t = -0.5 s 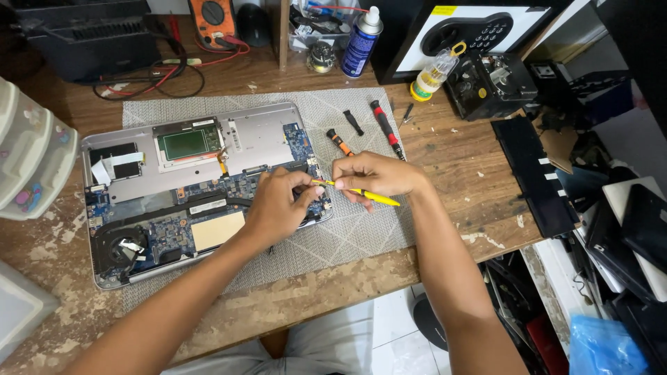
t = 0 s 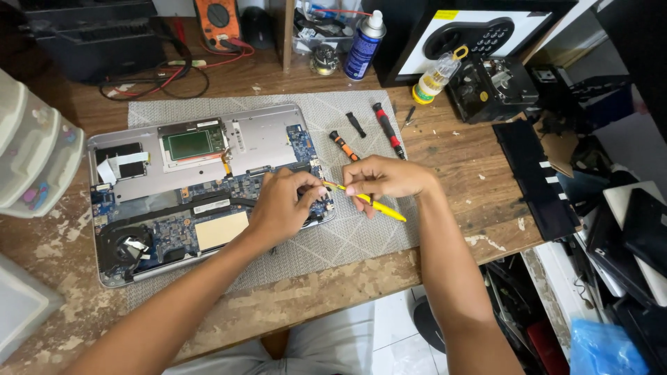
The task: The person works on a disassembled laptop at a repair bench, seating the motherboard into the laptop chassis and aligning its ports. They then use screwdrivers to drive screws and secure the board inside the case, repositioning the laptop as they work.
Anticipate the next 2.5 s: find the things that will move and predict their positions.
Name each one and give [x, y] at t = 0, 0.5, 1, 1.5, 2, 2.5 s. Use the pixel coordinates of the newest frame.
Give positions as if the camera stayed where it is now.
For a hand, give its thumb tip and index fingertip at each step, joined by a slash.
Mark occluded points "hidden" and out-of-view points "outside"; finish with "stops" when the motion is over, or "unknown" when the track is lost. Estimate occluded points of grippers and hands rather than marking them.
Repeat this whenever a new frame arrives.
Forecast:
yellow-handled craft knife: [371, 202] [375, 200] [371, 201] [359, 186] [368, 189] [369, 193]
left hand: [320, 192]/[320, 194] [320, 191]/[319, 193] [321, 191]/[319, 193] [321, 193]/[319, 193] [290, 185]/[294, 183] [292, 211]/[285, 211]
right hand: [345, 193]/[350, 201] [353, 191]/[355, 199] [348, 191]/[347, 199] [342, 174]/[343, 173] [342, 167]/[342, 155] [339, 171]/[329, 166]

